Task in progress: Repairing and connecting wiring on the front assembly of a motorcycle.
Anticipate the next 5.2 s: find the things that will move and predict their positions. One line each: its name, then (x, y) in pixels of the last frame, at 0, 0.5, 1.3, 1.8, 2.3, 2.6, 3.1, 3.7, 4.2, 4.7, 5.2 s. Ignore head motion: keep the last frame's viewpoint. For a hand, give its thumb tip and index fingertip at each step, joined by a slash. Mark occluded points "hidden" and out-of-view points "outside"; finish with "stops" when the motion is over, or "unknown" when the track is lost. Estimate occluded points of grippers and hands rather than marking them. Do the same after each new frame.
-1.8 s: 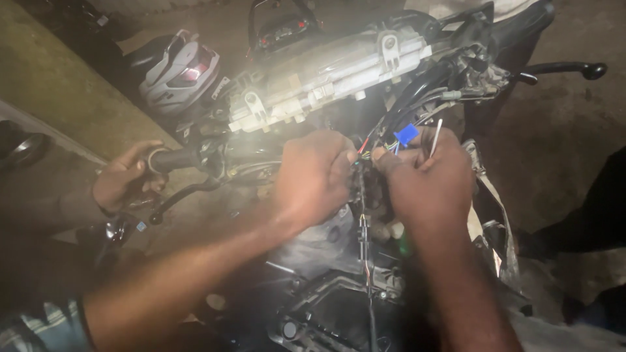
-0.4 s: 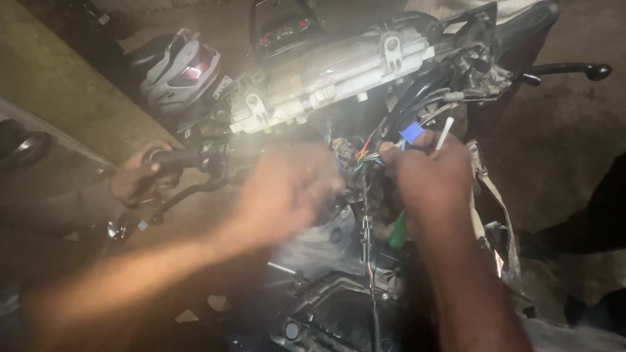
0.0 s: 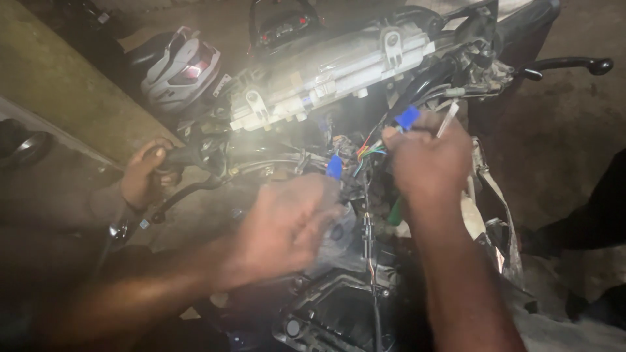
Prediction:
blue connector with multicolored wires: (407, 119) (398, 116) (312, 148) (314, 164) (311, 173) (314, 186) (310, 186) (301, 178) (297, 198) (292, 207) (289, 215)
green-handled screwdriver: (423, 165) (433, 173) (422, 157) hidden hidden hidden hidden hidden hidden hidden hidden
left hand: (335, 208)/(330, 202) (321, 193)/(316, 184) (323, 154)/(326, 147) (314, 147)/(319, 158) (309, 157)/(321, 163) (315, 170)/(329, 178) (311, 170)/(328, 176) (305, 160)/(310, 173) (301, 182)/(308, 194) (297, 190)/(306, 194) (306, 186)/(312, 206)
right hand: (392, 132)/(407, 122) (389, 141)/(396, 135) (374, 151)/(378, 143) (344, 172)/(344, 149) (347, 189)/(348, 179) (350, 160)/(355, 154) (340, 194)/(353, 173) (345, 201)/(347, 187) (330, 206)/(335, 204) (300, 209)/(306, 199) (287, 243)/(293, 233)

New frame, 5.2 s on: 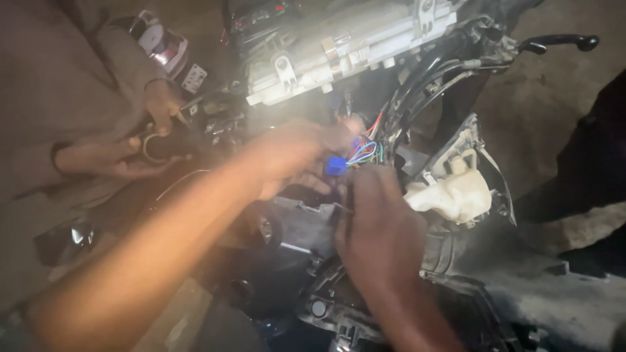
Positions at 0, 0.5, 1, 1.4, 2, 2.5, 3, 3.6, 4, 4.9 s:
blue connector with multicolored wires: (335, 166) (314, 170) (305, 170) (287, 172) (290, 168) (289, 164) (300, 171) (295, 162) (298, 169) (295, 163)
green-handled screwdriver: hidden (388, 183) (396, 160) (396, 161) (396, 149) (397, 155) (394, 146) (404, 155) (368, 163) hidden
left hand: (351, 133)/(351, 159) (337, 152)/(343, 166) (330, 154)/(336, 167) (314, 162)/(318, 174) (308, 157)/(326, 152) (300, 144)/(312, 143) (303, 155)/(318, 141) (314, 139)/(320, 148) (311, 153)/(322, 170) (304, 142)/(321, 156)
right hand: (344, 193)/(352, 181) (351, 159)/(384, 154) (355, 124)/(359, 130) (359, 126)/(365, 134) (359, 114)/(369, 124) (356, 108)/(370, 124) (366, 106)/(387, 121) (353, 126)/(366, 128) (354, 153)/(346, 117) (344, 146)/(345, 112)

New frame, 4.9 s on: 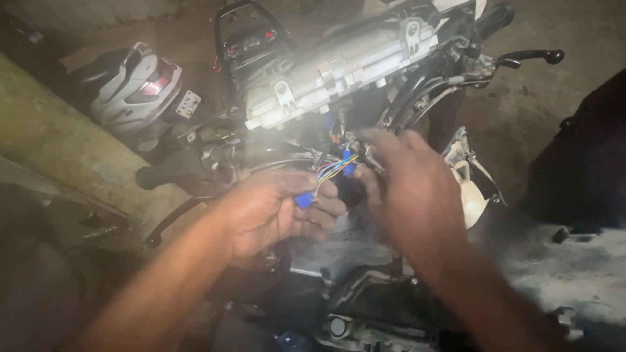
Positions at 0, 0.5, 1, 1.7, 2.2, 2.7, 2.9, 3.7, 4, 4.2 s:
blue connector with multicolored wires: (305, 199) (312, 213) (302, 205) (318, 207) (313, 208) (309, 204) (309, 200) (305, 199) (309, 192) (310, 196)
green-handled screwdriver: hidden hidden hidden (376, 236) (375, 238) hidden hidden hidden (415, 191) (420, 196)
left hand: (313, 179)/(330, 192) (319, 195)/(329, 190) (314, 198)/(329, 197) (324, 188)/(335, 190) (331, 189)/(335, 188) (332, 190)/(335, 193) (328, 179)/(334, 185) (328, 180)/(339, 187) (329, 194)/(335, 200) (330, 199)/(332, 201)
right hand: (353, 181)/(351, 148) (328, 207)/(335, 213) (331, 189)/(336, 205) (359, 189)/(355, 196) (353, 191)/(343, 199) (358, 186)/(368, 179) (360, 183)/(370, 166) (366, 176)/(371, 165) (388, 152)/(391, 154) (390, 156)/(389, 164)

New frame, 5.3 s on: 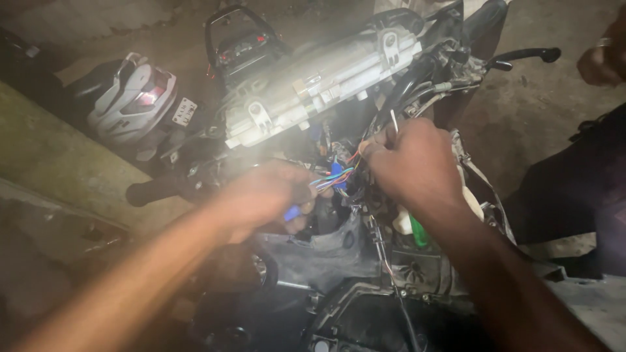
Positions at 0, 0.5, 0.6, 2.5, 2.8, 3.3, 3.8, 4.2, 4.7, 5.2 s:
blue connector with multicolored wires: (292, 212) (283, 211) (281, 213) (293, 213) (299, 210) (306, 183) (291, 164) (290, 162) (297, 168) (298, 170)
green-handled screwdriver: (408, 178) (395, 167) (396, 168) (451, 302) stops
teal-handled scissors: hidden hidden hidden (320, 270) (370, 275) (368, 230) (349, 212) (343, 208) (351, 204) (351, 207)
left hand: (313, 196)/(325, 200) (306, 198)/(324, 202) (306, 204)/(327, 203) (289, 287)/(314, 254) (309, 225)/(319, 200) (306, 167)/(318, 170) (311, 176)/(313, 165) (308, 168)/(308, 159) (312, 179)/(314, 165) (311, 183)/(314, 166)
right hand: (367, 149)/(371, 153) (371, 142)/(380, 145) (370, 141)/(381, 145) unknown

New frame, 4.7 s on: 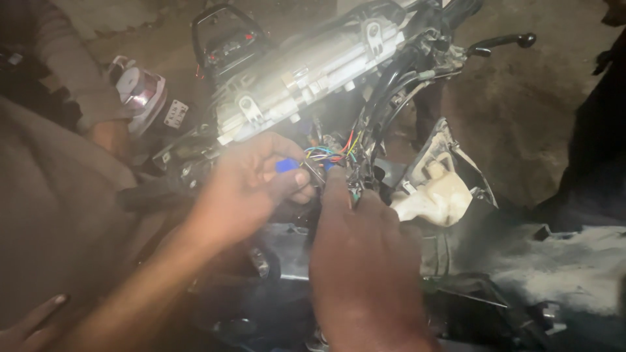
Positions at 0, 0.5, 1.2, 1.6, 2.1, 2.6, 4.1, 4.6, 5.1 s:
blue connector with multicolored wires: (287, 165) (288, 168) (287, 166) (284, 158) (281, 158) hidden hidden (296, 207) (296, 207)
teal-handled scissors: (342, 198) (343, 202) (346, 202) (325, 212) (326, 213) (337, 201) (409, 172) (403, 180) (391, 182)
left hand: (302, 176)/(304, 161) (302, 180)/(304, 163) (301, 177)/(303, 163) (298, 164)/(300, 158) (298, 160)/(303, 159) (307, 145)/(313, 150) (312, 155)/(315, 139) (342, 151)/(344, 153) (342, 151)/(340, 153)
right hand: (338, 220)/(342, 175) (338, 225)/(341, 173) (338, 222)/(340, 176) (314, 214)/(328, 200) (307, 230)/(315, 209) (306, 199)/(300, 194) (369, 172)/(376, 171) (394, 207)/(394, 163) (392, 194)/(392, 149)

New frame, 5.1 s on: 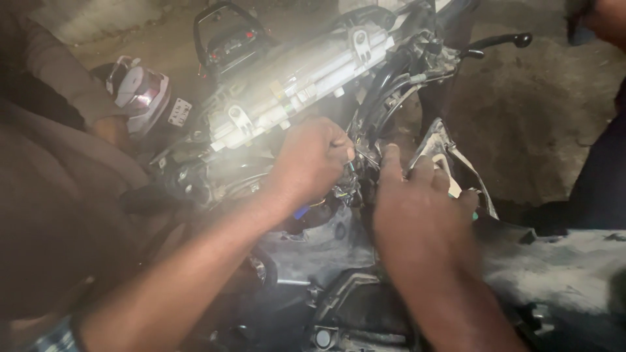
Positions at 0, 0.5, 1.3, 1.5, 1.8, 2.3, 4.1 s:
teal-handled scissors: (397, 183) (393, 185) (386, 190) (388, 186) (391, 184) hidden (406, 296)
left hand: (348, 151)/(346, 152) (347, 147)/(333, 157) (355, 152)/(348, 155) (370, 163)/(358, 158) (372, 164)/(356, 156) (371, 170)/(343, 170) (188, 270)/(201, 262)
right hand: (398, 195)/(399, 149) (390, 192)/(387, 151) (370, 197)/(381, 164) (366, 191)/(360, 174) (368, 185)/(360, 179) (399, 179)/(401, 174) (526, 341)/(516, 304)

